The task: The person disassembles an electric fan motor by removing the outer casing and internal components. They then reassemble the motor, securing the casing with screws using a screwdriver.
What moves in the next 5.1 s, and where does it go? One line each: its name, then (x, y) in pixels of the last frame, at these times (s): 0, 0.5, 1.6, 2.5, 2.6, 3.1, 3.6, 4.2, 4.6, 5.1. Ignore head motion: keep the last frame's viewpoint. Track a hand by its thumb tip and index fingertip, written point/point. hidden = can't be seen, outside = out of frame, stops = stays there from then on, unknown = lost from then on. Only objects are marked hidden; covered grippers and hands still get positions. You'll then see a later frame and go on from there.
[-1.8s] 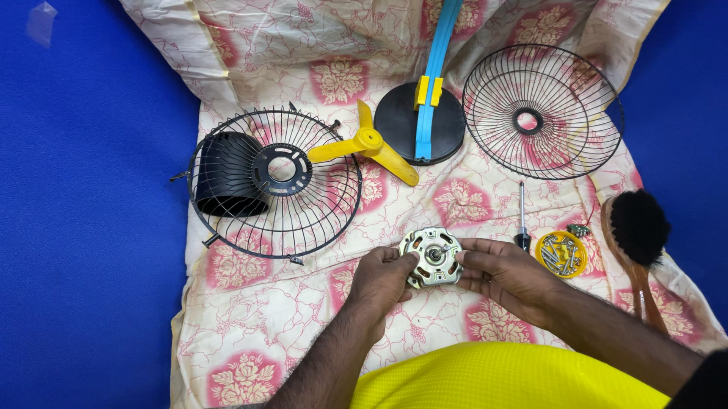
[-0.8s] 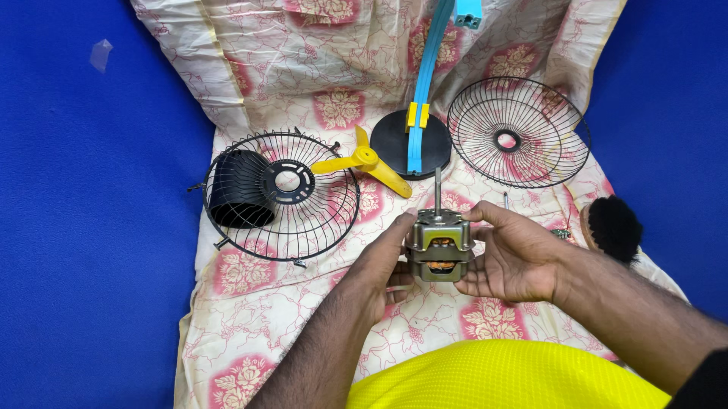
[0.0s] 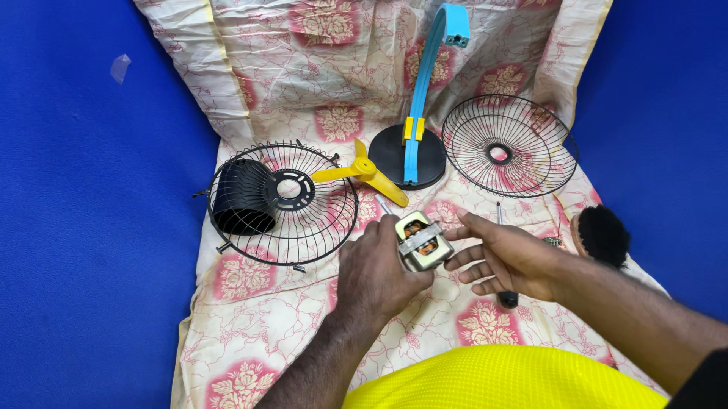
metal fan motor: (421, 241) (402, 264) (403, 263) (415, 264) (415, 264) (415, 264) (415, 264) (410, 267) stops
long silver screw: hidden hidden hidden (540, 261) (527, 260) (442, 251) (429, 262) (420, 260) (417, 260) (414, 250)
left hand: (428, 280)/(397, 226) (416, 289)/(378, 262) (408, 264)/(380, 243) (406, 237)/(399, 227) (419, 235)/(416, 227) (459, 248)/(456, 245) (412, 247)/(410, 242) (398, 261)/(397, 246) (400, 267)/(398, 251) (400, 269)/(396, 247)
right hand: (466, 217)/(451, 242) (518, 281)/(519, 278) (517, 273)/(524, 266) (541, 266)/(545, 267) (534, 257)/(532, 259) (483, 249)/(475, 250) (447, 273)/(444, 274) (430, 262)/(435, 266) (423, 259)/(429, 266) (424, 257)/(425, 254)

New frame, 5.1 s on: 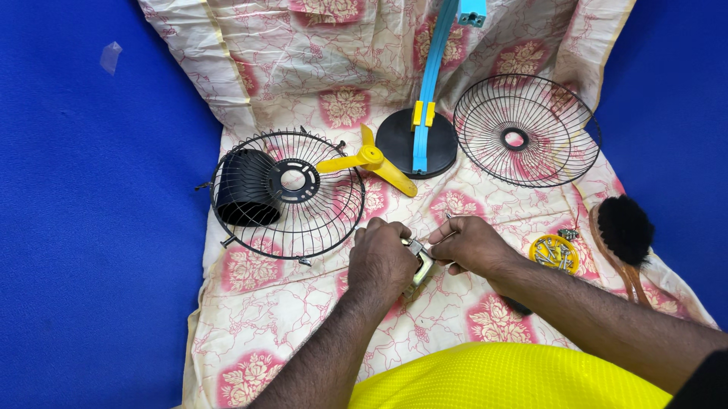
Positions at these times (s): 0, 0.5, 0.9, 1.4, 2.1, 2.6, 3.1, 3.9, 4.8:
black-handled screwdriver: (514, 306) (514, 306) (514, 306) (514, 306) (514, 306) (514, 306) (514, 306) hidden (489, 262)
left hand: (407, 263)/(404, 239) (414, 259)/(409, 238) (413, 259)/(408, 239) (412, 262)/(408, 240) (417, 257)/(415, 234) (413, 260)/(411, 235) (414, 255)/(405, 234) (484, 234)/(484, 227) (411, 209)/(408, 215)
right hand: (432, 249)/(433, 247) (433, 249)/(436, 244) (432, 253)/(431, 246) (429, 253)/(431, 248) (546, 237)/(547, 235) (548, 249)/(546, 243) (537, 251)/(547, 247) (493, 230)/(486, 242) (490, 281)/(499, 273)

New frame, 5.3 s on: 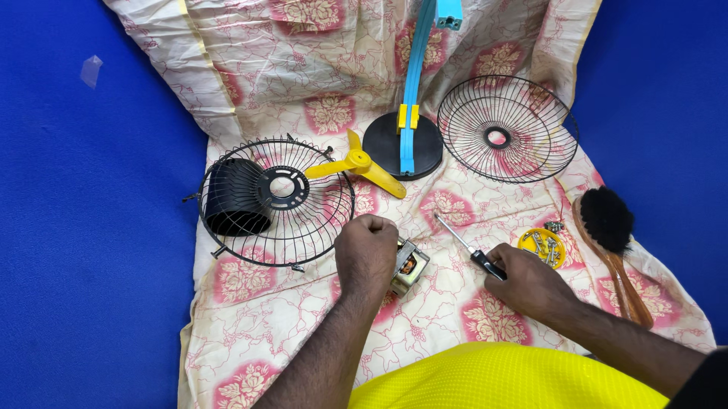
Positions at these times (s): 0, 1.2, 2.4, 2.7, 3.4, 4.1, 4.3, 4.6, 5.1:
metal fan motor: (407, 265) (410, 268) (423, 260) (427, 261) (427, 260) (425, 261) (423, 257) (417, 253) (415, 249)
black-handled screwdriver: (480, 259) (483, 287) (487, 287) (487, 291) (485, 292) (486, 288) (486, 289) (485, 283) (486, 273)
left hand: (392, 229)/(393, 234) (400, 232)/(387, 230) (419, 276)/(394, 240) (420, 278)/(394, 240) (418, 276)/(393, 239) (421, 283)/(396, 240) (421, 278)/(401, 240) (427, 275)/(400, 237) (424, 269)/(394, 234)
right hand: (489, 281)/(497, 265) (492, 305)/(500, 308) (496, 309)/(496, 298) (491, 306)/(498, 305) (488, 307)/(496, 313) (498, 296)/(509, 313) (492, 306)/(502, 307) (499, 292)/(505, 309) (497, 289)/(508, 288)

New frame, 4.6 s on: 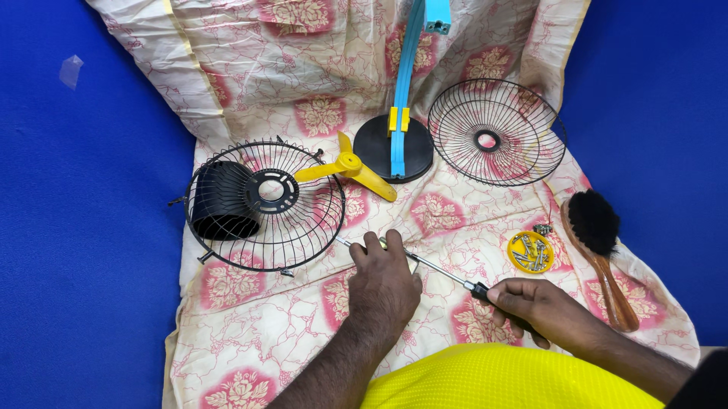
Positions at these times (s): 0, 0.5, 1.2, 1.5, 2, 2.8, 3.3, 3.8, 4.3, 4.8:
metal fan motor: (407, 262) (406, 260) (394, 245) stops
black-handled screwdriver: (477, 290) (478, 280) (480, 263) stops
left hand: (418, 283)/(391, 244) (415, 276)/(386, 241) (410, 262)/(379, 220) (410, 264)/(376, 226) (412, 269)/(376, 222) (409, 269)/(376, 219) stops
right hand: (490, 298)/(496, 315) (488, 296)/(498, 294) (498, 276)/(508, 278) (495, 284)/(510, 276) (498, 273)/(505, 276) (499, 276)/(508, 277) (499, 280)/(501, 262) (501, 292)/(505, 250) (502, 285)/(510, 265) (499, 265)/(501, 257)

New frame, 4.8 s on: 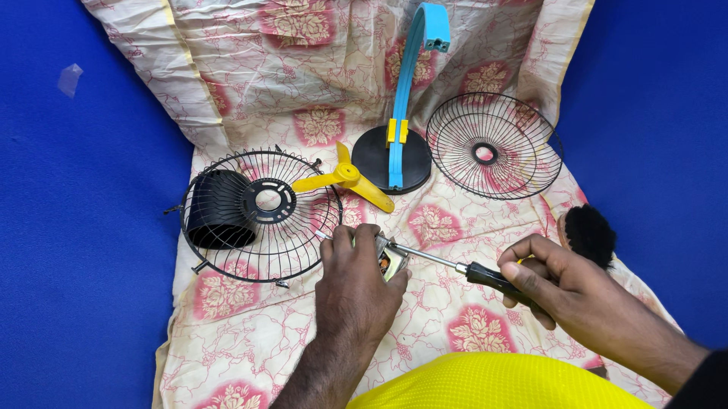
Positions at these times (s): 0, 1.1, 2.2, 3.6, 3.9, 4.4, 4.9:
right hand: (496, 277)/(497, 268) (494, 284)/(508, 291) (499, 286)/(513, 291) (505, 300)/(517, 287) (507, 277)/(512, 283) (498, 298)/(505, 280) (495, 314)/(497, 282)

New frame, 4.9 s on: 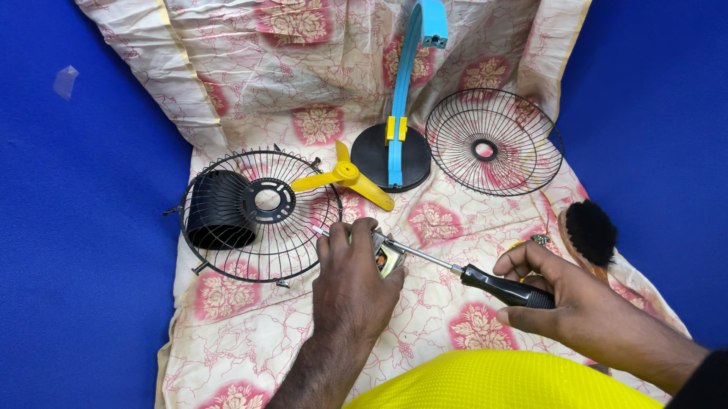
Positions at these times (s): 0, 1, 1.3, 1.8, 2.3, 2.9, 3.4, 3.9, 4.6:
right hand: (494, 311)/(496, 279) (504, 281)/(506, 288) (500, 297)/(512, 291) (503, 280)/(505, 288) (500, 291)/(506, 276) (499, 298)/(506, 282) (501, 279)/(508, 290) (498, 292)/(502, 276) (500, 277)/(506, 284)

